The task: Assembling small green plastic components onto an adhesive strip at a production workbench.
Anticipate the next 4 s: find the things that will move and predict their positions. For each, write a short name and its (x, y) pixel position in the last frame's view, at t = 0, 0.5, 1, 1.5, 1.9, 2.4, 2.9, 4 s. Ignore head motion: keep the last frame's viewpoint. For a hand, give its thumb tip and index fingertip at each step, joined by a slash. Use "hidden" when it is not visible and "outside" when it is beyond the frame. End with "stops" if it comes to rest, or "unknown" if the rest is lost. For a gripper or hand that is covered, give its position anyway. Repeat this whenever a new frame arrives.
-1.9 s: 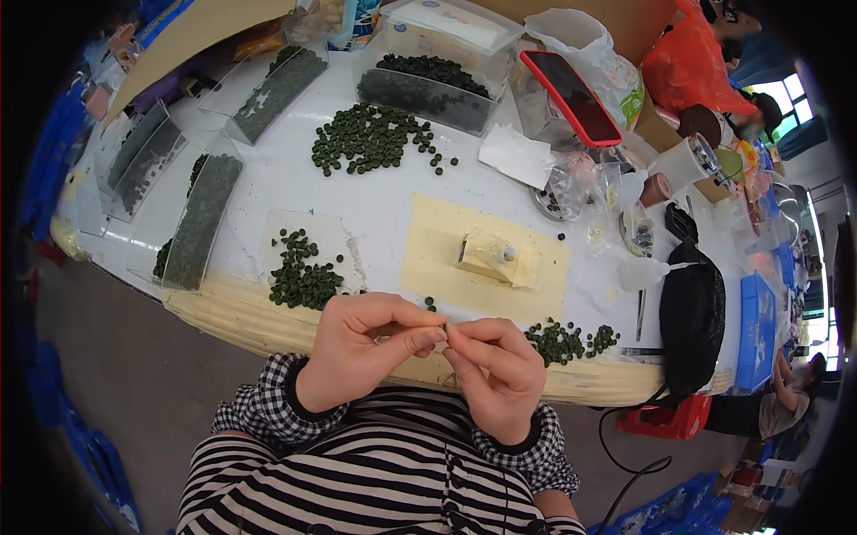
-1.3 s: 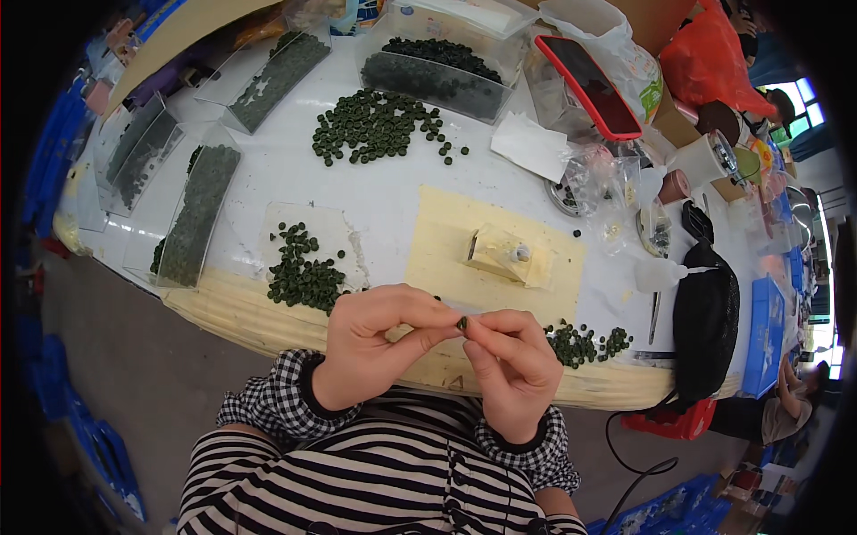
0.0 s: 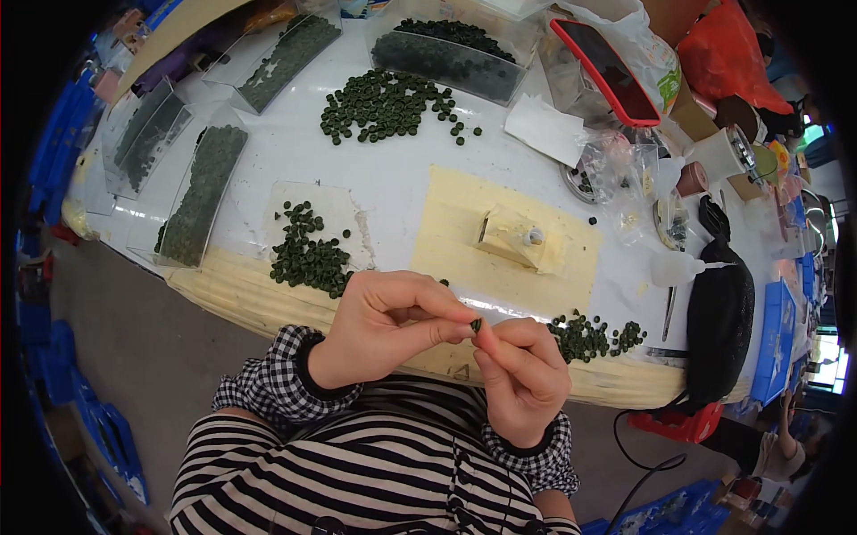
small green plastic cone: (475, 324) (480, 321) (479, 321) (440, 324) hidden hidden hidden hidden
left hand: (457, 332)/(470, 317) (460, 329)/(471, 309) (458, 327)/(472, 310) (423, 326)/(434, 316) (370, 260)/(381, 244) (375, 287)/(377, 261) (353, 296)/(374, 272) (304, 204)/(314, 183)
right hand: (475, 352)/(479, 323) (484, 347)/(486, 319) (478, 346)/(481, 319) (547, 338)/(553, 322) (520, 344)/(530, 341) (504, 336)/(515, 339) (504, 333)/(509, 317) (494, 432)/(489, 422)

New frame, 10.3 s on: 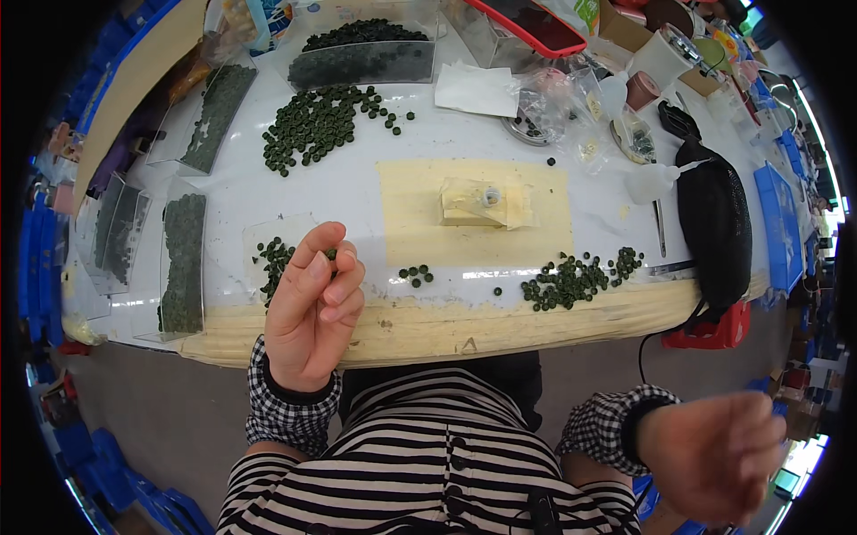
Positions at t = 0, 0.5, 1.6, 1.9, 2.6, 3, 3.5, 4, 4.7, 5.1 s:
small green plastic cone: (331, 254) (405, 280) (441, 291) (451, 292) (446, 288) (449, 295) (428, 290) (428, 291) (433, 279) (448, 290)
small green plastic disc: (497, 290) (491, 286) (477, 289) (467, 289) (448, 290) (449, 296) (431, 291) (431, 291) (433, 282) (447, 292)
left hand: (308, 261)/(331, 234) (382, 285)/(412, 263) (425, 297)/(443, 276) (436, 303)/(447, 281) (436, 297)/(438, 280) (429, 294)/(443, 285) (404, 281)/(423, 283) (403, 283)/(423, 282) (421, 291)/(431, 270) (432, 303)/(437, 278)
right hand: (718, 511)/(737, 495) (511, 298)/(508, 286) (482, 289)/(480, 286) (471, 289)/(470, 286) (457, 314)/(459, 295) (467, 324)/(462, 305) outside outside (456, 322)/(439, 286) (468, 329)/(453, 293)

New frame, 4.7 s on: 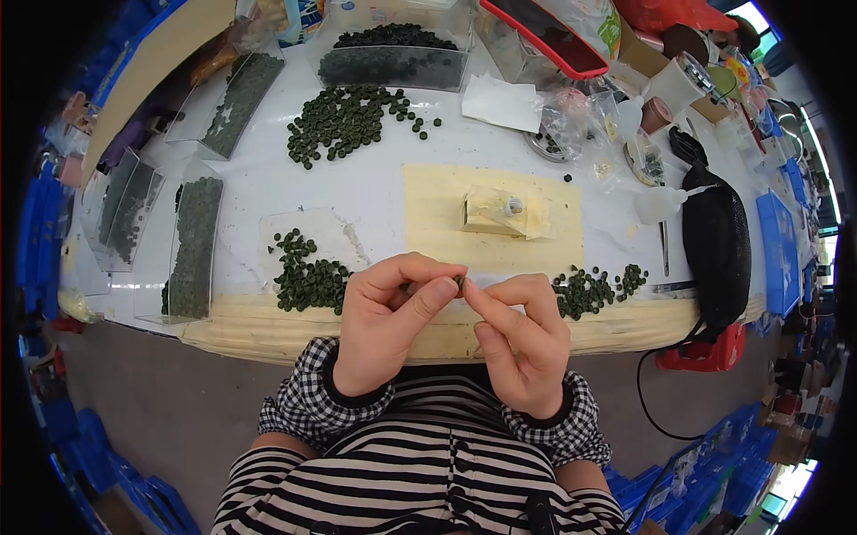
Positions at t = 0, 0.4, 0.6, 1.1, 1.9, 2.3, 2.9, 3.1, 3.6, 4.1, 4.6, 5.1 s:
small green plastic cone: (458, 281) (470, 293) (472, 303) (470, 299) (470, 301) (471, 302) (471, 296) (470, 297) (471, 298) (462, 269) stops
small green plastic disc: (461, 282) (473, 293) (475, 303) (473, 299) (473, 301) (474, 302) (474, 296) (473, 297) (474, 298) hidden hidden hidden
left hand: (447, 290)/(458, 271) (455, 304)/(464, 279) (455, 312)/(465, 291) (456, 311)/(464, 286) (459, 309)/(469, 286) (459, 313)/(466, 291) (458, 309)/(463, 287) (458, 309)/(463, 287) (460, 309)/(470, 285) (434, 277)/(447, 257) (376, 256)/(395, 225) (410, 259)/(459, 254)
right hand: (477, 324)/(468, 286) (488, 332)/(479, 295) (486, 338)/(474, 303) (488, 333)/(479, 298) (480, 331)/(473, 300) (480, 331)/(474, 301) (479, 328)/(475, 297) (478, 328)/(475, 297) (481, 328)/(476, 296) (559, 292)/(561, 274) (533, 297)/(539, 292) (517, 300)/(521, 289)

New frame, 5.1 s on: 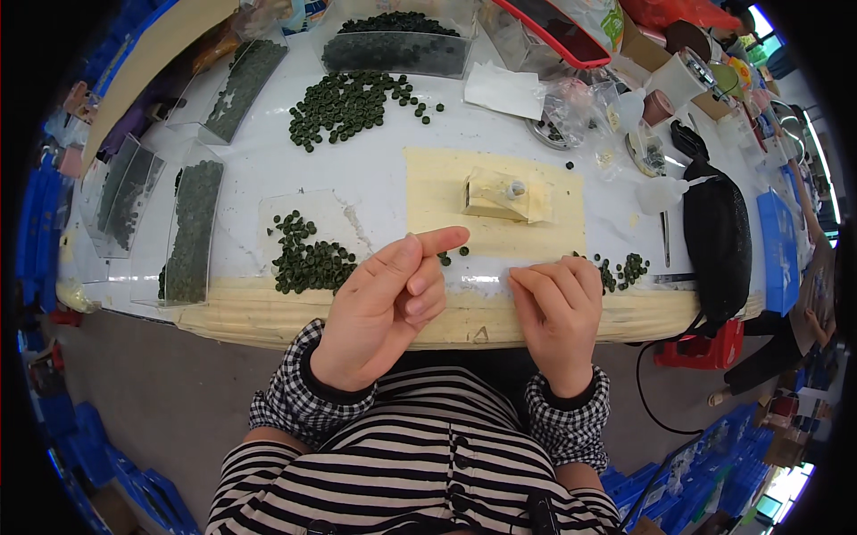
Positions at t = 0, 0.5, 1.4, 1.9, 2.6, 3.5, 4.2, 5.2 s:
small green plastic cone: hidden hidden (474, 284) (483, 288) (475, 281) (471, 303) (478, 294) (483, 291)
small green plastic disc: hidden (519, 279) (490, 283) (487, 286) (479, 281) (473, 303) (480, 294) (485, 291)
left hand: (411, 239)/(461, 235) (414, 258)/(443, 256) (458, 294)/(475, 267) (465, 301)/(480, 279) (457, 295)/(466, 272) (454, 305)/(470, 291) (459, 306)/(471, 286) (467, 300)/(477, 284)
right hand: (518, 286)/(523, 273) (537, 290)/(543, 280) (492, 290)/(505, 282) (489, 292)/(500, 286) (484, 311)/(486, 282) (481, 328)/(479, 307) (480, 323)/(483, 298) (497, 314)/(496, 292)

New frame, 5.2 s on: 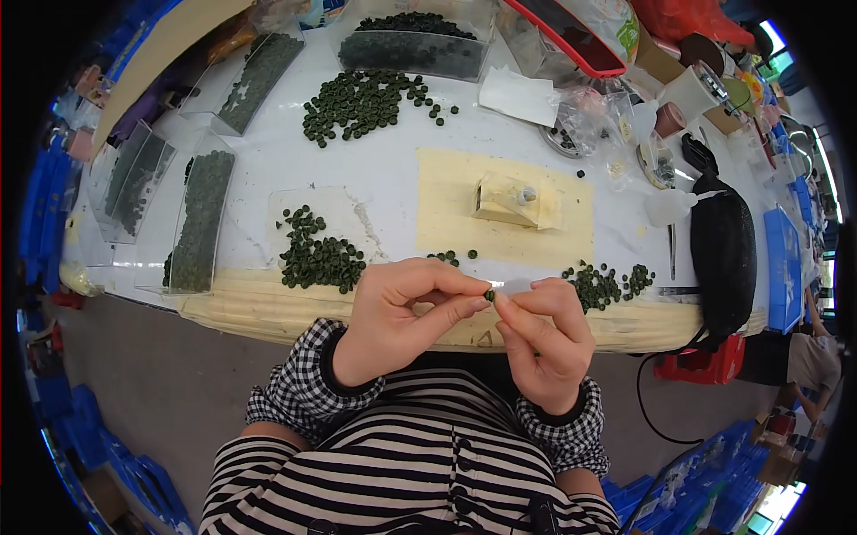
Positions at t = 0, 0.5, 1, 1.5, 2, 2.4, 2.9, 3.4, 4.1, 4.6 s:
small green plastic cone: (489, 294) (481, 278) stops
handful of green plastic cones: hidden hidden hidden hidden (277, 181) (290, 211) (333, 249) (419, 305) (422, 329) (431, 301)
small green plastic disc: hidden (539, 289) (539, 289) (539, 289) (539, 289) (539, 289) (539, 287) (529, 290) (511, 296) (491, 300)
left hand: (473, 303)/(483, 287) (444, 291)/(455, 273) (344, 275)/(361, 254) (332, 269)/(354, 248) (253, 178)/(277, 161) (272, 181)/(295, 167) (319, 219)/(352, 193) (420, 262)/(463, 267) (450, 279)/(478, 277) (474, 315)/(482, 289)
right hand: (502, 318)/(502, 296) (547, 303)/(553, 280) (557, 303)/(563, 282) (577, 307)/(582, 288) (584, 306)/(584, 287) (580, 308)/(581, 289) (551, 297)/(555, 286) (538, 291)/(544, 280) (509, 307)/(517, 292) (497, 309)/(503, 298)

